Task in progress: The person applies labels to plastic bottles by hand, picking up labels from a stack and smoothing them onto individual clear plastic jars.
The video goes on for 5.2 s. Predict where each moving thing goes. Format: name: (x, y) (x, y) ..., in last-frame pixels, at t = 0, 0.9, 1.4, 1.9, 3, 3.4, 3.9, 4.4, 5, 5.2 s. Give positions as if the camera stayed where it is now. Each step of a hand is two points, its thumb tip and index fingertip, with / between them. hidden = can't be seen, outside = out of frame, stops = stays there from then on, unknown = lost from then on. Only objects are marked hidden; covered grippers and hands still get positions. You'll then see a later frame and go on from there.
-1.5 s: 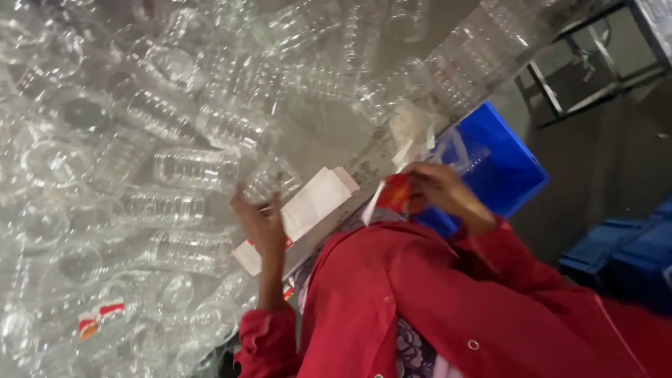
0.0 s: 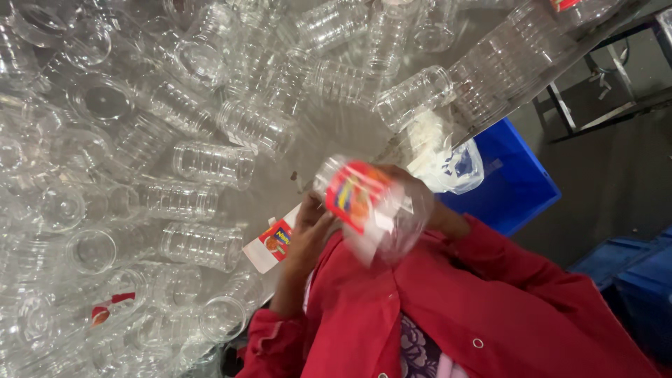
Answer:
clear plastic jar: (374, 208) (345, 187) (323, 183) (285, 178) (301, 15) outside stops
red printed label: (357, 195) (341, 187) (318, 186) (278, 185) (298, 18) outside stops
red printed label: hidden hidden hidden (317, 212) (374, 141) (341, 214) (337, 224) (337, 218) (351, 240) (359, 240)
left hand: (336, 218)/(332, 191) (347, 223)/(340, 220) (331, 219)/(316, 203) (279, 223)/(266, 206) (314, 222)/(295, 189) (337, 216)/(333, 209) (337, 212)/(332, 207) (310, 208)/(310, 196) (344, 214)/(337, 204) (350, 219)/(344, 208)
right hand: (385, 218)/(376, 177) (373, 188)/(383, 140) (351, 188)/(339, 163) (337, 214)/(332, 211) (363, 170)/(351, 164) (356, 187)/(346, 180) (332, 204)/(333, 199) (340, 208)/(338, 198) (354, 200)/(346, 190) (371, 195)/(365, 190)

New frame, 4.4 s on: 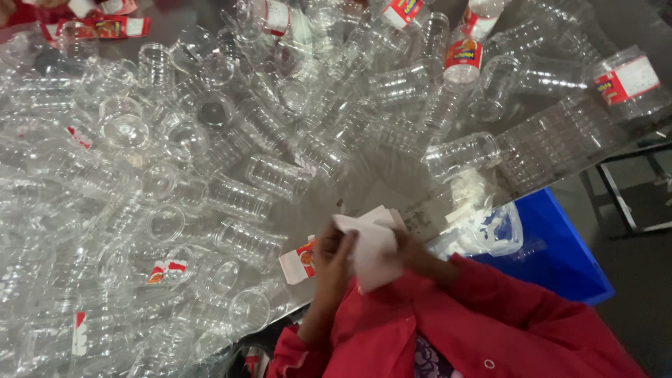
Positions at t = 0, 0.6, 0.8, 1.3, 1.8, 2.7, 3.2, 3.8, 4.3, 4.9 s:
clear plastic jar: (318, 153) (318, 153) (318, 153) (318, 153) (318, 153) (318, 153) (318, 153) (318, 153) (347, 190) (424, 250)
red printed label: (373, 250) (383, 271) (390, 275) (352, 237) (390, 218) (427, 254) (436, 258) (440, 244) (473, 265) (431, 269)
left hand: (352, 235)/(354, 224) (381, 246)/(377, 236) (385, 252)/(381, 242) (335, 216)/(331, 205) (390, 241)/(390, 223) (419, 247)/(418, 234) (429, 248)/(429, 237) (406, 207)/(405, 184) (357, 199)/(330, 173) (403, 239)/(394, 209)
right hand: (377, 243)/(376, 234) (392, 236)/(386, 226) (408, 237)/(402, 231) (385, 263)/(382, 252) (399, 242)/(399, 226) (462, 226)/(453, 230) (486, 238)/(486, 235) (457, 258)/(450, 249) (485, 245)/(476, 244) (429, 254)/(438, 253)

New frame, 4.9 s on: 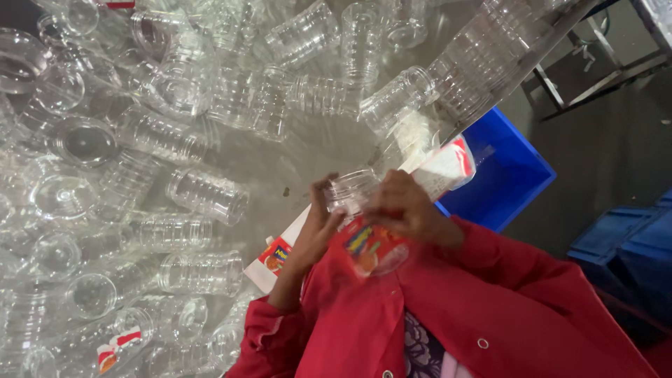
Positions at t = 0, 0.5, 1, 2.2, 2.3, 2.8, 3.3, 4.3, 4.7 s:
clear plastic jar: (365, 223) (365, 224) (342, 167) hidden hidden hidden hidden hidden hidden
red printed label: (383, 229) (378, 220) (333, 174) hidden hidden hidden hidden hidden hidden
red printed label: hidden hidden hidden hidden hidden hidden (344, 217) (259, 215) (365, 213)
stack of labels: (289, 247) (289, 247) (289, 247) (302, 231) (303, 229) (297, 208) stops
left hand: (346, 209)/(329, 178) (348, 237)/(334, 190) (327, 208)/(332, 198) (303, 262)/(278, 227) (298, 255)/(279, 225) (312, 222)/(286, 195) (333, 211)/(327, 206) (207, 227)/(190, 220) (354, 215)/(346, 202)
right hand: (377, 214)/(386, 210) (376, 204)/(379, 195) (374, 194)/(396, 152) (340, 196)/(337, 183) (340, 190)/(341, 185) (328, 160)/(328, 157) (330, 196)/(330, 188) (352, 243)/(340, 232) (362, 204)/(360, 193)

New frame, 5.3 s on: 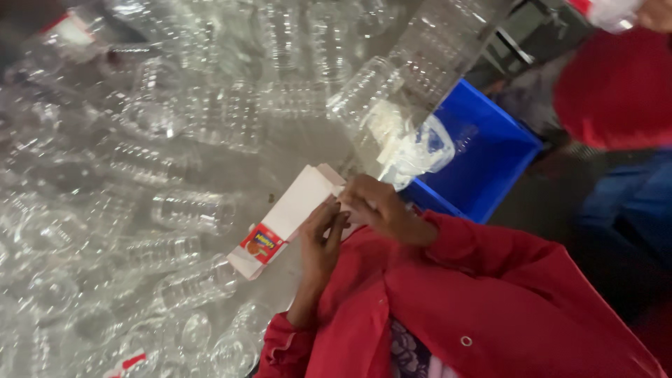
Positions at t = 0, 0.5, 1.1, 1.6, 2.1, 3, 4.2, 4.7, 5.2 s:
clear plastic jar: (193, 211) (193, 211) (194, 219) (224, 189) (336, 235) (337, 238) (292, 207) hidden hidden
red printed label: (344, 210) (333, 243) (393, 182) (377, 196) (381, 174) (345, 239) (293, 209) hidden hidden
red printed label: hidden hidden hidden hidden hidden hidden hidden (303, 214) (323, 209)
left hand: (343, 216)/(343, 205) (297, 217)/(317, 233) (234, 228)/(222, 207) (253, 203)/(203, 194) (338, 257)/(286, 202) (325, 254)/(301, 215) (316, 238)/(311, 233) (304, 242)/(301, 236) (231, 221)/(207, 207)
right hand: (355, 204)/(352, 194) (411, 161)/(412, 139) (406, 180)/(398, 175) (385, 179)/(376, 178) (379, 160)/(375, 158) (350, 211)/(349, 203) (327, 203)/(322, 176) (332, 228)/(313, 229) (331, 192)/(323, 189)

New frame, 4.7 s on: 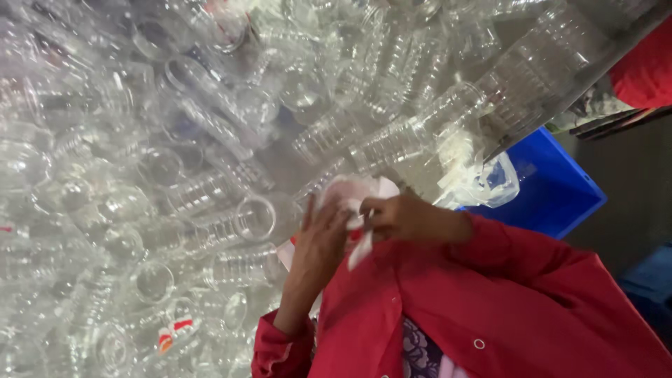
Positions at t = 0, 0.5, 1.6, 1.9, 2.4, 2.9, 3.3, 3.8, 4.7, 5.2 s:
red printed label: (355, 210) (374, 209) (372, 227) (382, 224) (381, 220) (321, 205) (385, 210) (403, 221) (389, 250) (467, 244)
left hand: (351, 236)/(350, 230) (285, 205)/(268, 188) (365, 220)/(361, 218) (370, 220)/(365, 215) (372, 220)/(362, 226) (263, 213)/(240, 209) (373, 219)/(372, 214) (397, 220)/(394, 216) (394, 223)/(405, 236) (377, 178)/(370, 135)
right hand: (379, 230)/(362, 226) (386, 195)/(378, 192) (369, 212)/(367, 208) (398, 187)/(391, 184) (423, 152)/(415, 158) (391, 205)/(386, 199) (391, 218)/(392, 211) (403, 204)/(402, 200) (440, 219)/(430, 185) (481, 222)/(472, 219)

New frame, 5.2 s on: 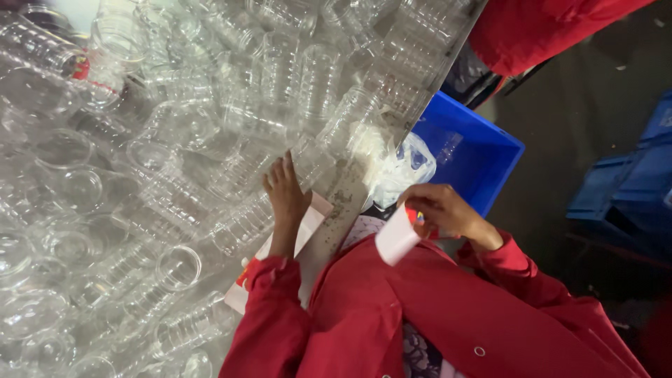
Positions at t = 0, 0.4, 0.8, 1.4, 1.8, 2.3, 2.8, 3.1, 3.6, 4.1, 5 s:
clear plastic jar: (304, 166) (292, 226) (300, 249) (329, 258) (338, 238) (301, 219) (287, 230) (278, 223) (262, 221) (150, 267) outside
red printed label: (404, 230) (385, 192) (378, 171) (342, 256) (324, 226) (300, 217) (293, 223) (279, 224) (263, 224) (150, 273) outside
red printed label: hidden hidden hidden hidden hidden hidden hidden hidden hidden (313, 273) (344, 289)
left hand: (309, 190)/(287, 151) (296, 248)/(297, 235) (296, 245)/(264, 220) (331, 275)/(304, 231) (312, 252)/(295, 229) (296, 253)/(298, 240) (310, 255)/(303, 253) (303, 253)/(290, 245) (291, 247)/(271, 239) (211, 270)/(204, 267) (336, 287)/(323, 250)
right hand: (410, 206)/(401, 205) (398, 180)/(394, 176) (388, 166)/(384, 164) (336, 240)/(339, 230) (337, 232)/(333, 214) (336, 230)/(334, 225) (317, 219)/(309, 176) (312, 215)/(311, 182) (297, 221)/(290, 180) (313, 254)/(310, 251) (335, 277)/(326, 274)

